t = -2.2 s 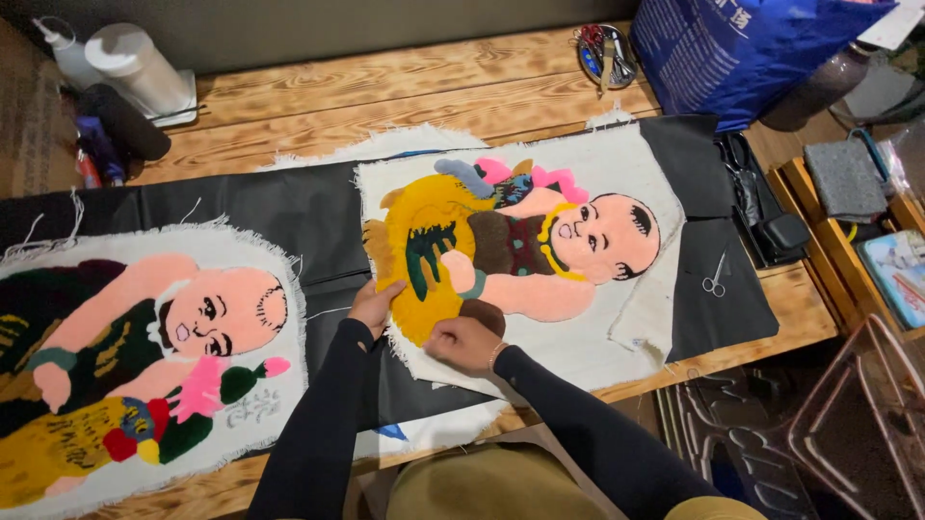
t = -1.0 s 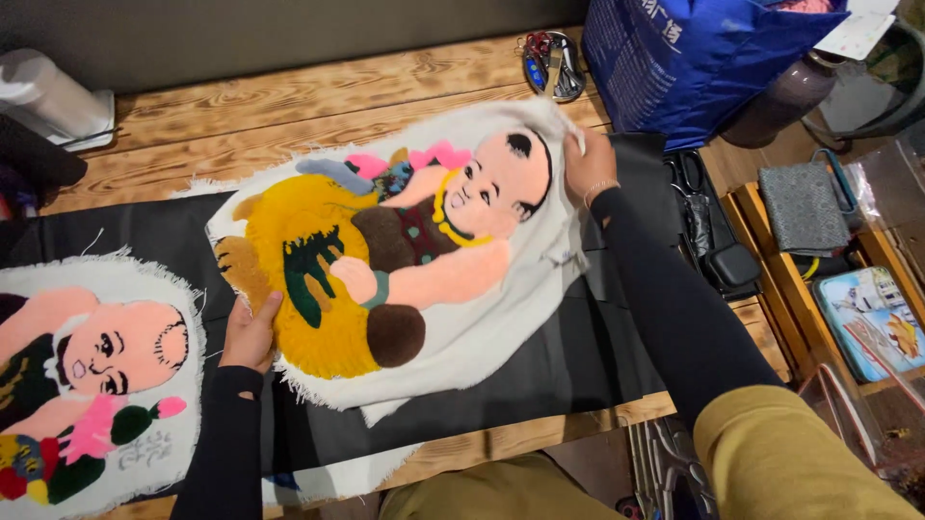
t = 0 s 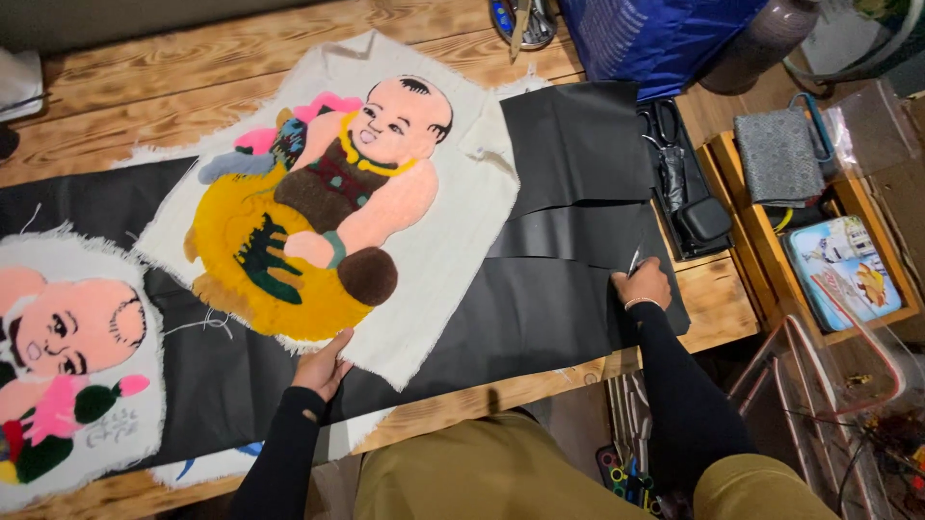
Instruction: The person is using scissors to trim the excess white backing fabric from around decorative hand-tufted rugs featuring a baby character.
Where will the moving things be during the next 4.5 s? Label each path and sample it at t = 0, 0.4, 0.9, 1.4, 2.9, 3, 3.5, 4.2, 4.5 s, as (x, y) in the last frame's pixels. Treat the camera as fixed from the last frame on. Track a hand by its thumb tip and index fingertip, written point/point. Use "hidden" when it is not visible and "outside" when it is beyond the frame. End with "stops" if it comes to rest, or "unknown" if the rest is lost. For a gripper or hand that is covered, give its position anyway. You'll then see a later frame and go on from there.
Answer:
tufted rug of baby with yellow duck: (327, 199) (332, 204) (320, 210) (319, 213) (334, 215) (333, 218) (341, 210) (335, 210) (333, 210)
small silver scissors: (633, 266) (655, 248) (472, 296) (387, 371) (374, 378) (373, 378) (383, 363) stops
left hand: (347, 333)/(347, 329) (352, 337)/(352, 332) (339, 339)/(343, 332) (317, 323)/(323, 318) (361, 362)/(358, 350) (365, 365)/(367, 352) (370, 359)/(374, 353) stops
right hand: (616, 271)/(645, 263) (640, 256)/(643, 262) (460, 303)/(462, 306) (367, 396)/(365, 387) (357, 393)/(347, 399) (357, 391)/(348, 397) (366, 373)/(357, 380) (366, 375)/(354, 384) (360, 375)/(352, 389)

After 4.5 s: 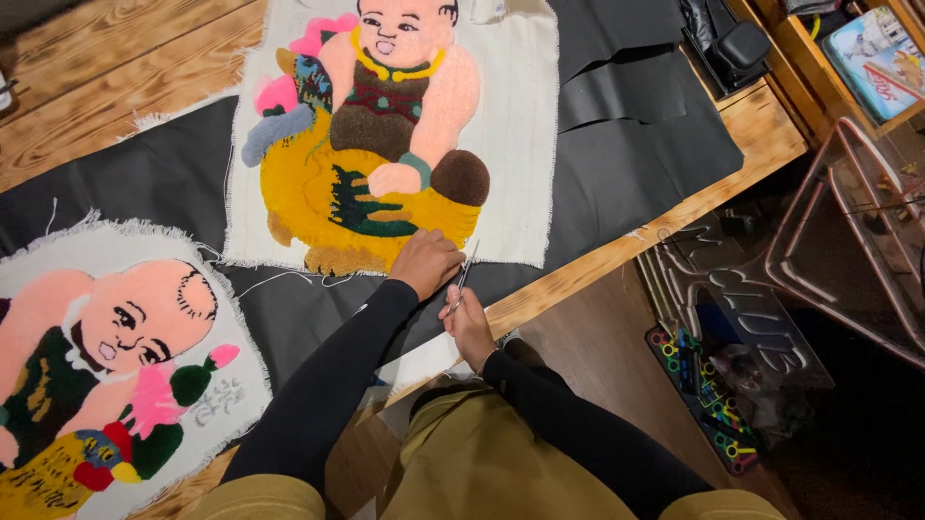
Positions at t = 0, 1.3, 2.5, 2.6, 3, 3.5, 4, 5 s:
small silver scissors: (464, 274) (467, 262) (475, 249) (477, 248) (479, 247) (480, 243) (486, 230) (496, 210)
right hand: (453, 287)/(447, 305) (457, 269)/(448, 284) (470, 259)/(461, 274) (470, 255)/(462, 271) (473, 254)/(465, 269) (472, 249)/(467, 264) (477, 239)/(474, 255) (493, 218)/(490, 240)

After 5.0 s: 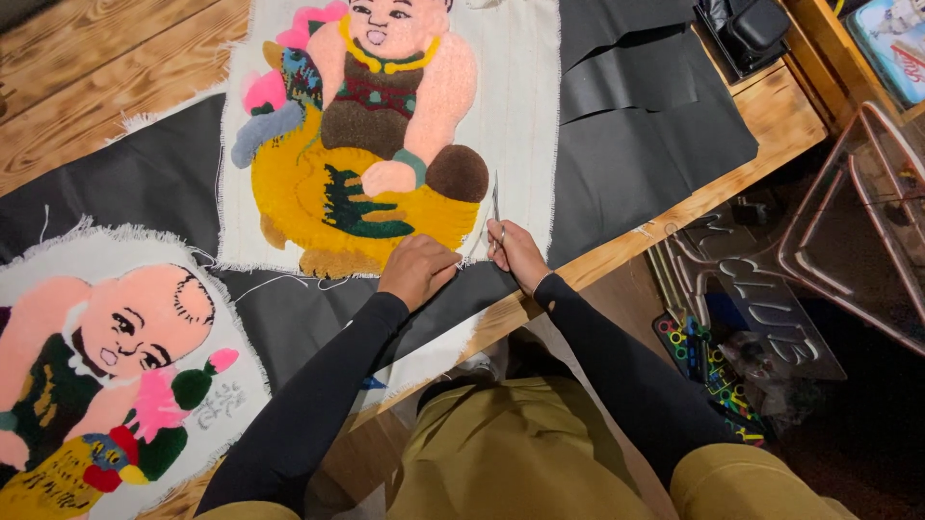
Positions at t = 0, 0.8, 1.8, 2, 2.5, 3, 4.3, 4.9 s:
tufted rug of baby with yellow duck: (374, 123) (376, 120) (383, 114) (384, 112) stops
small silver scissors: (496, 211) (504, 202) (519, 195) (519, 187) (518, 176) (515, 167) (515, 140) (510, 151)
left hand: (453, 270)/(456, 260) (454, 270)/(458, 260) (493, 192)/(465, 141) (494, 191)/(467, 140) (489, 190)/(477, 139) (488, 187)/(473, 140) (494, 153)/(471, 135) (490, 164)/(463, 136)
right hand: (492, 220)/(490, 242) (498, 217)/(503, 231) (520, 210)/(524, 221) (519, 198)/(530, 212) (525, 192)/(534, 206) (518, 182)/(531, 195) (523, 144)/(535, 165) (520, 164)/(536, 175)

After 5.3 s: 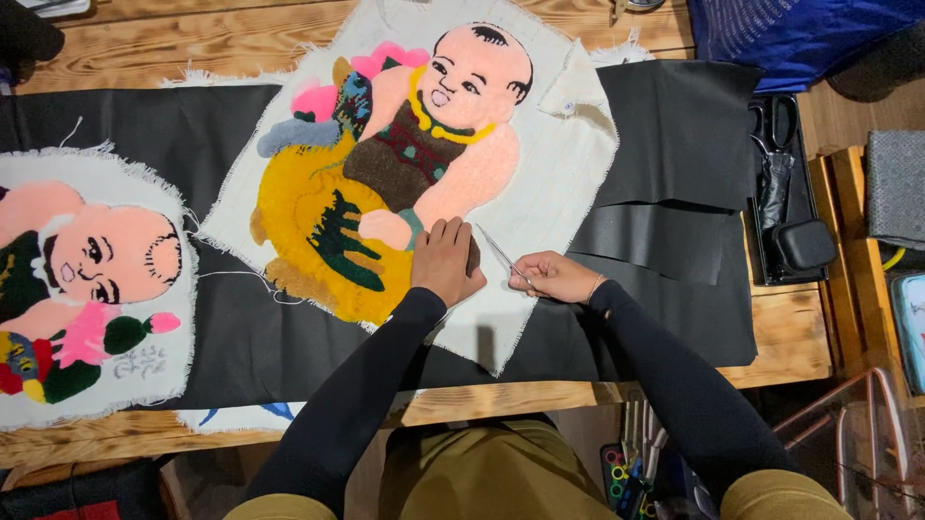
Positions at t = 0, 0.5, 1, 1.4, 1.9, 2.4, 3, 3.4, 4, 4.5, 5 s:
tufted rug of baby with yellow duck: (400, 170) (398, 171) (396, 170) (394, 167) (406, 176) (409, 181) (399, 191) (378, 206) (374, 204) (371, 199) (372, 196)
small silver scissors: (504, 260) (496, 257) (487, 262) (479, 256) (473, 251) (466, 246) (455, 245) (448, 258) (446, 249) (448, 242) (446, 236)
left hand: (473, 272)/(465, 235) (469, 280)/(460, 233) (462, 283)/(460, 231) (447, 262)/(445, 221) (325, 132)/(278, 106) (302, 121)/(265, 122) (270, 144)/(247, 161) (305, 182)/(273, 147) (447, 215)/(464, 182) stops
right hand: (510, 280)/(517, 291) (499, 275)/(510, 291) (488, 280)/(489, 293) (475, 277)/(476, 291) (467, 264)/(467, 286) (450, 256)/(449, 280) (445, 245)/(438, 266) (430, 266)/(434, 291) (424, 257)/(437, 277) (424, 255)/(437, 273) (421, 245)/(432, 267)

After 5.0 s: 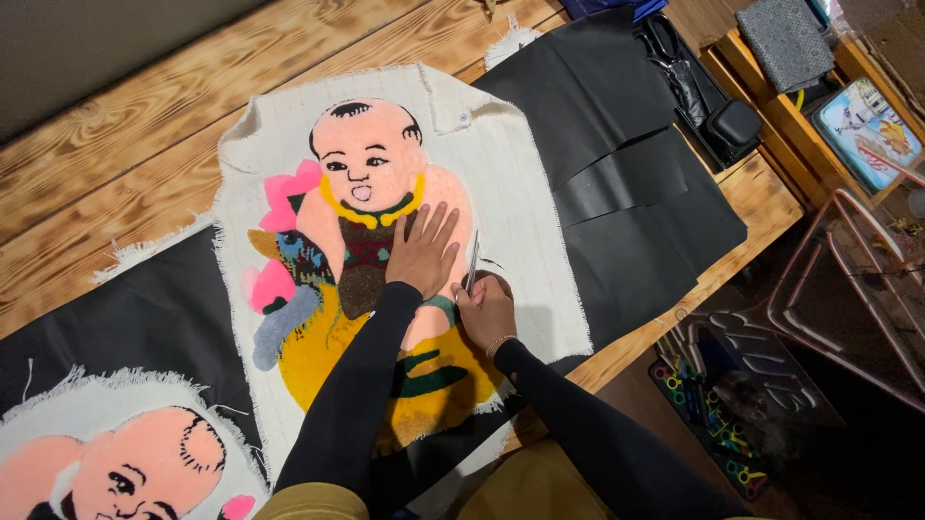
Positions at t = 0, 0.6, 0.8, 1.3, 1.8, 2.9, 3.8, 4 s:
tufted rug of baby with yellow duck: (386, 270) (388, 272) (391, 266) (395, 259) (395, 254) (407, 254) (401, 257) (400, 258)
small silver scissors: (471, 269) (472, 271) (473, 273) (476, 277) (482, 290) (489, 271) (489, 264) (490, 262)
left hand: (455, 247)/(455, 211) (492, 215)/(517, 196) (526, 216)/(561, 202) (476, 229)/(482, 222) (463, 250)/(473, 245) (557, 192)/(565, 185) (570, 212)/(573, 208) (571, 213)/(575, 209)
right hand: (454, 289)/(475, 302) (455, 289)/(480, 300) (466, 297)/(483, 298) (462, 296)/(484, 293) (469, 295)/(490, 285) (475, 298)/(499, 290) (473, 279)/(493, 283) (472, 277)/(493, 285)

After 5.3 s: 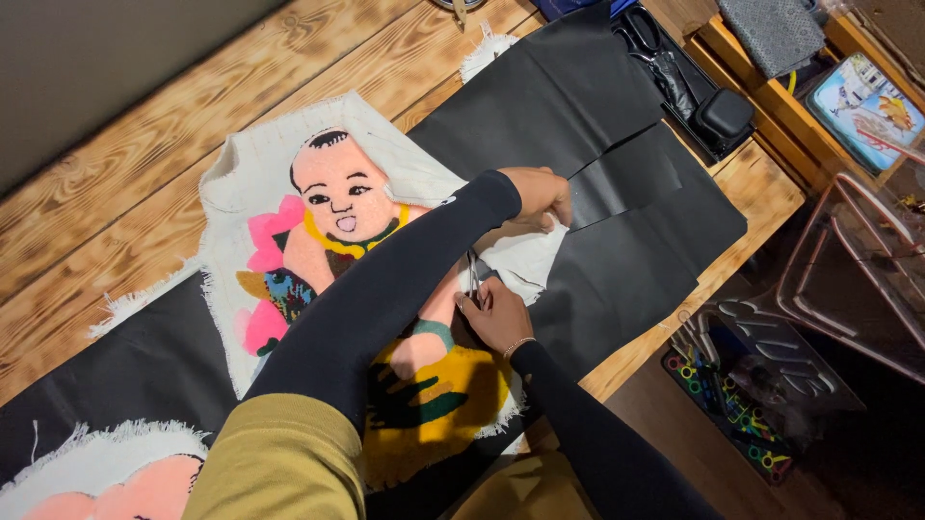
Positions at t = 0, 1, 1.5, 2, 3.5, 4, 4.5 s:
small silver scissors: (474, 276) (476, 279) (477, 275) (478, 267) (475, 237) (476, 228) (474, 228)
left hand: (548, 231)/(561, 224) (479, 225)/(489, 208) (486, 219)/(494, 204) (488, 218)/(495, 202) (452, 151)/(453, 147) (452, 152)/(461, 146) (468, 147)/(468, 136)
right hand: (459, 296)/(489, 307) (461, 301)/(493, 307) (462, 295)/(490, 301) (465, 291)/(495, 294) (474, 264)/(506, 264) (476, 255)/(506, 252) (477, 247)/(499, 248)

